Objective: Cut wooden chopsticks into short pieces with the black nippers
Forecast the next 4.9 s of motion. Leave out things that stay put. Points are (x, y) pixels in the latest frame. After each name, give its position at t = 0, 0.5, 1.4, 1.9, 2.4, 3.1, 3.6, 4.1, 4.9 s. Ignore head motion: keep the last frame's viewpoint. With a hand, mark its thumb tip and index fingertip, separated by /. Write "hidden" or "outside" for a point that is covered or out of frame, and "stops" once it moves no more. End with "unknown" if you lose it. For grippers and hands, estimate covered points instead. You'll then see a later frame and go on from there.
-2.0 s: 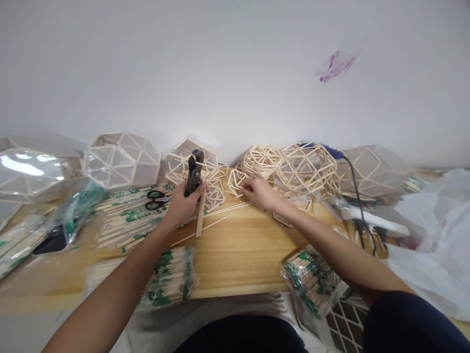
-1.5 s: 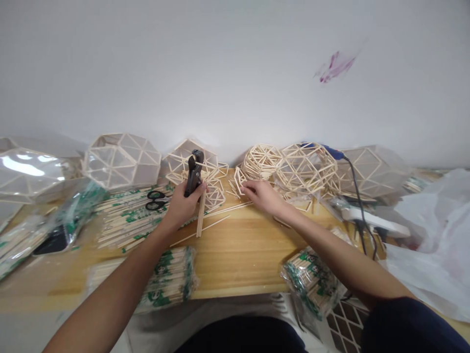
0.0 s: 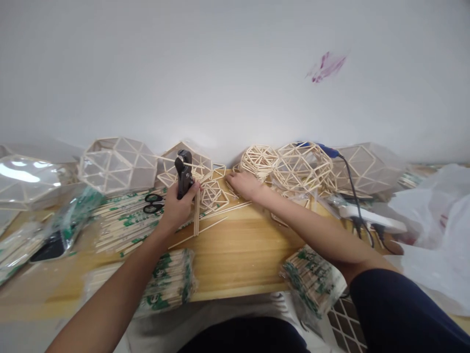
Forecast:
black nippers: (184, 173) (185, 173) (187, 175) (186, 188) (186, 187) (189, 174) (188, 175) (188, 175) (179, 173)
left hand: (201, 183)/(198, 186) (200, 183)/(198, 186) (201, 184)/(200, 188) (198, 191)/(193, 195) (200, 188)/(195, 194) (201, 184)/(200, 187) (202, 184)/(200, 188) (203, 184)/(200, 188) (199, 181)/(195, 184)
right hand: (233, 182)/(230, 183) (232, 187)/(230, 190) (149, 112)/(148, 116) unknown

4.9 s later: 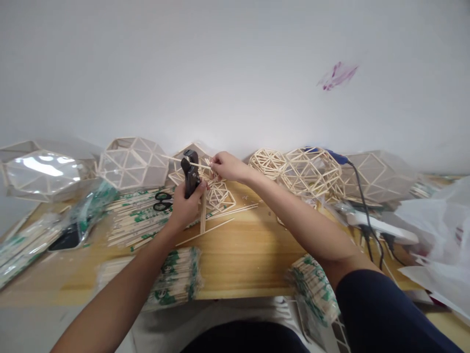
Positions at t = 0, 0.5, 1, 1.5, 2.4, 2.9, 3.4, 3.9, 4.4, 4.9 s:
black nippers: (191, 173) (191, 173) (192, 172) (189, 175) (191, 171) (192, 172) (195, 174) (188, 171) (178, 169) (175, 169)
single thin wooden stick: (185, 162) (187, 162) (187, 162) (183, 161) (185, 160) (188, 161) (191, 162) (184, 160) (173, 159) (171, 159)
short chopstick offcut: (210, 161) (206, 167) (221, 146) (113, 129) hidden hidden hidden hidden hidden hidden
left hand: (209, 182)/(205, 184) (209, 182)/(204, 186) (209, 182)/(206, 185) (205, 180)/(203, 184) (208, 180)/(203, 183) (207, 181)/(204, 185) (208, 183)/(205, 185) (204, 180)/(202, 184) (198, 175)/(195, 179) (195, 175)/(193, 178)
right hand: (210, 166)/(209, 173) (201, 171)/(202, 168) (215, 152)/(208, 147) (115, 148)/(105, 134) (246, 199)/(243, 202) (248, 187)/(241, 189) (135, 121)/(123, 115) (132, 113)/(136, 114) (228, 189)/(228, 188) (234, 182)/(231, 185)

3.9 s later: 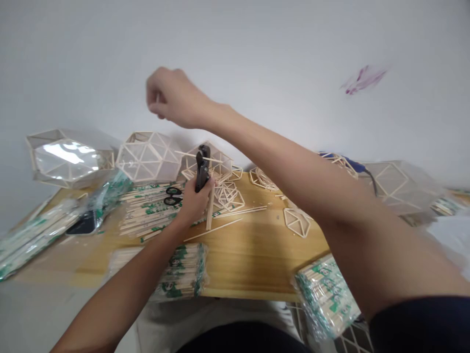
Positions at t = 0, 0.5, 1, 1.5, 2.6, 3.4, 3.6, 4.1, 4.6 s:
black nippers: (202, 168) (192, 165) (189, 165) (189, 164) (220, 179) (227, 192) (232, 200) (237, 203) (239, 211)
small bunch of wooden chopsticks: (210, 207) (208, 203) (208, 202) (208, 202) (240, 216) (259, 204) (274, 192) (263, 196) (265, 206)
single thin wooden stick: (199, 157) (189, 155) (187, 155) (187, 153) (221, 171) (241, 189) (246, 199) stops
left hand: (216, 178)/(214, 181) (211, 173)/(207, 176) (209, 172)/(205, 175) (210, 173)/(205, 175) (238, 192)/(234, 192) (235, 201)/(227, 203) (235, 206)/(230, 205) (239, 210)/(230, 211) (240, 215)/(231, 212)
right hand: (155, 108)/(159, 109) (239, 188)/(238, 188) (244, 182)/(241, 185) (231, 166)/(233, 168) (240, 222)/(242, 220) (248, 207)/(249, 212) (259, 194)/(259, 200) (257, 200)/(255, 200) (256, 196)/(250, 202)

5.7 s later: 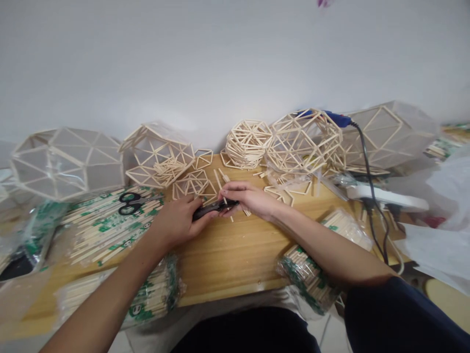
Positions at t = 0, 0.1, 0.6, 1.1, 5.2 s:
black nippers: (214, 208) (214, 208) (205, 197) (194, 186) hidden
small bunch of wooden chopsticks: (234, 193) (233, 193) (237, 196) (232, 189) (212, 186)
left hand: (212, 213)/(201, 213) (212, 213)/(199, 214) (204, 203)/(191, 211) (194, 193)/(187, 203) unknown
right hand: (216, 193)/(221, 199) (217, 193)/(221, 198) (224, 177)/(228, 183) (216, 195)/(221, 201) (220, 190)/(215, 191)

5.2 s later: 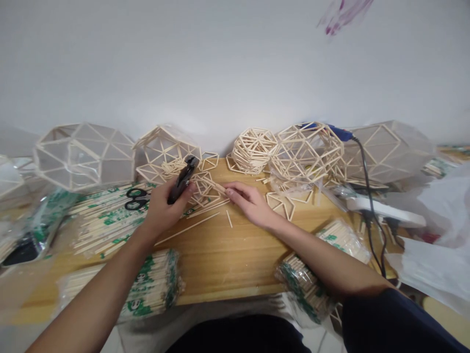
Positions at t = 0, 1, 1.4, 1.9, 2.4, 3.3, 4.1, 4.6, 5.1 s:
black nippers: hidden (207, 194) (206, 195) (205, 197) (196, 186) (211, 194) (215, 203) (208, 188) (203, 182)
small bunch of wooden chopsticks: (218, 187) (213, 187) (213, 188) (214, 191) (230, 189) stops
right hand: (226, 191)/(220, 193) (223, 193)/(229, 210) (224, 195)/(232, 212) (224, 197)/(231, 214) (229, 196)/(234, 195) (223, 195)/(221, 185) (226, 190)/(228, 196) (224, 201)/(230, 204) (224, 196)/(226, 201)

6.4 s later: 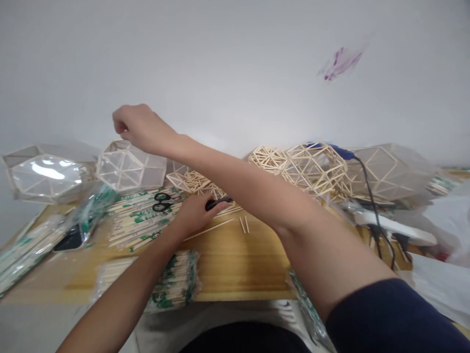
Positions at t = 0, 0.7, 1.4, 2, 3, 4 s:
black nippers: (218, 202) (210, 193) (221, 191) (212, 181) (216, 186) (151, 141)
left hand: (224, 202)/(214, 208) (217, 192)/(212, 201) (222, 200)/(210, 202) (218, 196)/(209, 201) (219, 197)/(215, 197) (149, 156)/(134, 154)
right hand: (129, 130)/(128, 133) (217, 177)/(216, 180) (234, 212)/(234, 215) (252, 187)/(254, 194) (245, 197)/(233, 193) (237, 203)/(237, 209)

